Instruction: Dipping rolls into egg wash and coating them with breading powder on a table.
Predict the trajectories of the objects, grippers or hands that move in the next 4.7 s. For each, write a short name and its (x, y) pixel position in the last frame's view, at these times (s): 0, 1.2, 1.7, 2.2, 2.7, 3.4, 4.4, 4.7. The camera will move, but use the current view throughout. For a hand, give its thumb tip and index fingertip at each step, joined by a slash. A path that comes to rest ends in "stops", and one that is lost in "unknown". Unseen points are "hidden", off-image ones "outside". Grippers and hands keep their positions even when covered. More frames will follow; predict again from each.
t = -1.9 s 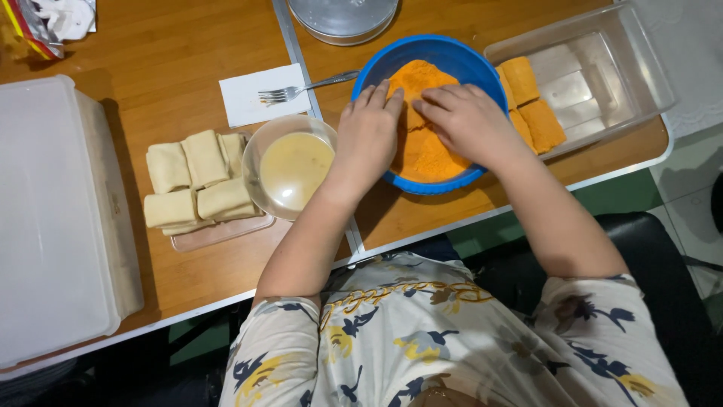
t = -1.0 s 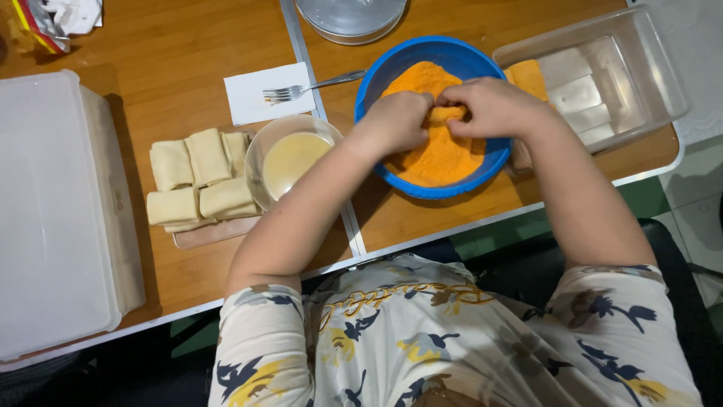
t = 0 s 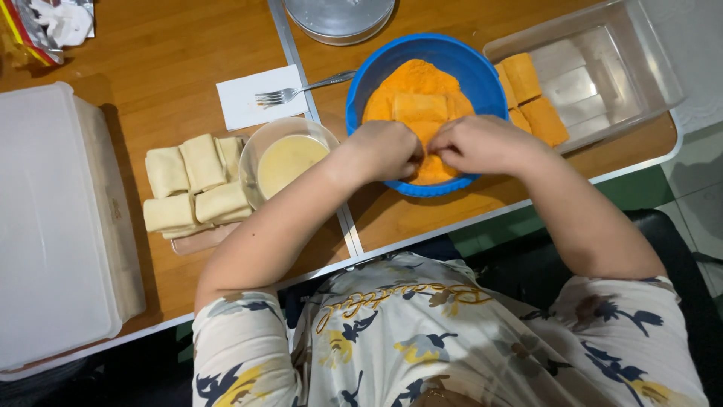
orange breaded roll: (420, 109) (420, 109) (428, 98) (435, 98) (430, 100) (415, 107) stops
left hand: (410, 166)/(416, 160) (413, 160)/(411, 156) (416, 83)/(388, 80) (417, 77)/(385, 74) (429, 67)/(428, 68) (430, 59)/(429, 90) (404, 119)/(400, 120) (414, 122)/(412, 124)
right hand: (445, 154)/(436, 152) (448, 150)/(437, 151) (455, 86)/(454, 73) (454, 80)/(446, 75) (442, 135)/(440, 134) (420, 162)/(410, 158) (444, 98)/(441, 113) (437, 104)/(418, 115)

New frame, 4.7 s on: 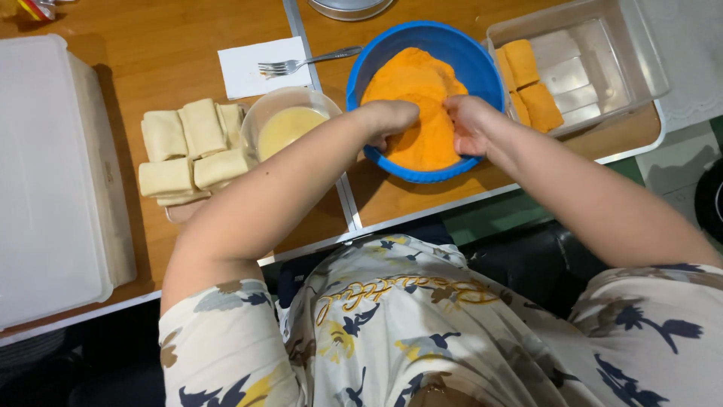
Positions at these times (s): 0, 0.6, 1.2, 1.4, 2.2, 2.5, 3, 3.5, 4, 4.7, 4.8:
orange breaded roll: (425, 96) (425, 96) (425, 96) (425, 96) (415, 107) (417, 106) stops
left hand: (417, 115)/(413, 118) (428, 98)/(435, 108) (416, 70)/(424, 60) (410, 82)/(423, 71) (414, 125)/(405, 84) (412, 121)/(402, 81) (413, 118)/(402, 77) (414, 120)/(409, 78) (417, 123)/(419, 81) (419, 127)/(416, 83) (420, 127)/(411, 80)
right hand: (441, 99)/(420, 109) (449, 86)/(419, 97) (449, 91)/(431, 68) (442, 83)/(434, 67) (420, 129)/(425, 85) (424, 125)/(429, 84) (421, 124)/(430, 78) (419, 125)/(422, 82) (423, 123)/(431, 83) stops

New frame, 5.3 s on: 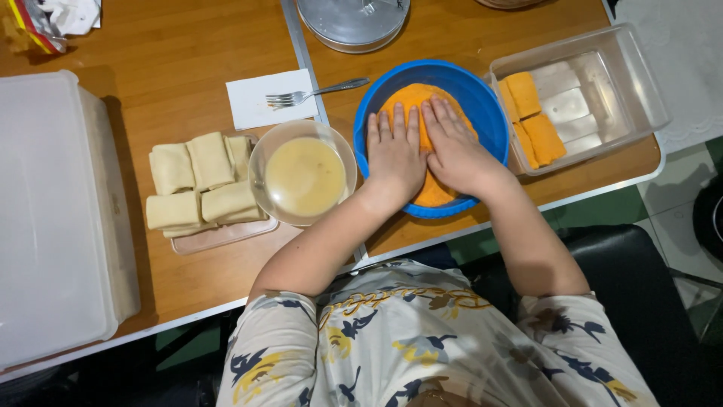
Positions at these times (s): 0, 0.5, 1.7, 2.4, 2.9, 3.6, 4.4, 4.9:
left hand: (426, 149)/(414, 109) (427, 153)/(421, 109) (423, 145)/(407, 106) (425, 150)/(412, 106) (431, 150)/(412, 100) (430, 147)/(419, 102) (420, 152)/(407, 109) (416, 160)/(403, 111)
right hand: (429, 155)/(425, 106) (434, 153)/(434, 106) (437, 144)/(440, 108) (430, 118)/(420, 88) (447, 116)/(428, 111) (434, 144)/(443, 104) (424, 150)/(427, 110) (436, 117)/(424, 102)

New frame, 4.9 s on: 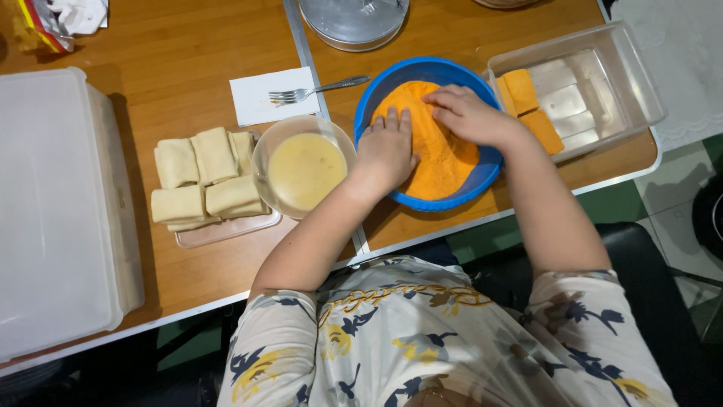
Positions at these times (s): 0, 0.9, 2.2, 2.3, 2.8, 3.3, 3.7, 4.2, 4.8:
orange breaded roll: (425, 125) (427, 124) (433, 119) (435, 118) (439, 121) (440, 114) stops
left hand: (417, 156)/(404, 107) (408, 149)/(407, 89) (427, 135)/(424, 91) (430, 133)/(428, 96) (431, 141)/(421, 87) (438, 129)/(432, 106) stops
right hand: (437, 114)/(425, 98) (425, 141)/(415, 121) (433, 142)/(430, 115) (434, 142)/(430, 117) (436, 142)/(432, 119) (430, 172)/(443, 144) (427, 173)/(422, 152) (446, 111)/(443, 108) (461, 96)/(446, 88)

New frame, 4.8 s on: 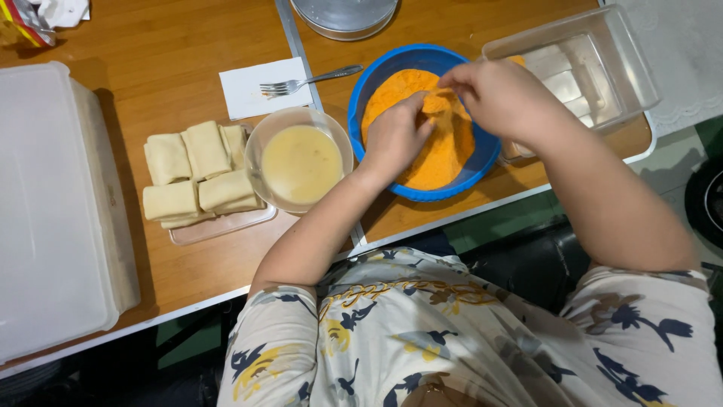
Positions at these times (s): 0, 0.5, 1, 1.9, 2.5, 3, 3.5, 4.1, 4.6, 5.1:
orange breaded roll: (436, 105) (428, 107) (429, 108) (430, 111) (430, 112) (437, 112) (442, 113) (439, 110) (439, 126) (442, 125)
left hand: (435, 123)/(427, 97) (432, 123)/(429, 99) (434, 124)/(429, 103) (434, 128)/(428, 110) (434, 130)/(428, 108) (436, 131)/(430, 111) (439, 128)/(434, 111) (440, 123)/(438, 106) (433, 139)/(429, 112) (430, 143)/(429, 119)
right hand: (460, 89)/(445, 81) (449, 138)/(435, 95) (452, 141)/(435, 101) (439, 147)/(434, 105) (441, 145)/(436, 107) (452, 140)/(453, 94) (437, 144)/(452, 97) (440, 141)/(436, 122) (440, 145)/(440, 127) (438, 138)/(446, 114)

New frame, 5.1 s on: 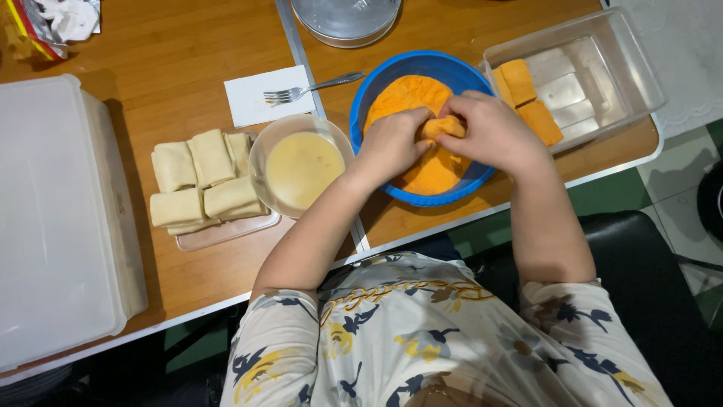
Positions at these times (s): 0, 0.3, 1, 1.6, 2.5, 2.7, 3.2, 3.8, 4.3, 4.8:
orange breaded roll: (443, 128) (438, 119) (430, 109) (432, 110) (430, 112) (428, 113) (422, 114) (424, 114) (428, 112) (415, 118)
left hand: (431, 145)/(430, 122) (433, 140)/(433, 111) (429, 124)/(423, 98) (431, 125)/(426, 99) (428, 128)/(423, 101) (429, 129)/(422, 102) (426, 129)/(423, 100) (429, 127)/(423, 102) stops
right hand: (439, 140)/(447, 116) (435, 133)/(439, 111) (430, 170)/(436, 133) (461, 129)/(457, 121) (449, 93)/(439, 86) (454, 114)/(439, 84) (429, 143)/(431, 100) (438, 139)/(437, 102) (445, 134)/(446, 93) (420, 146)/(420, 100)

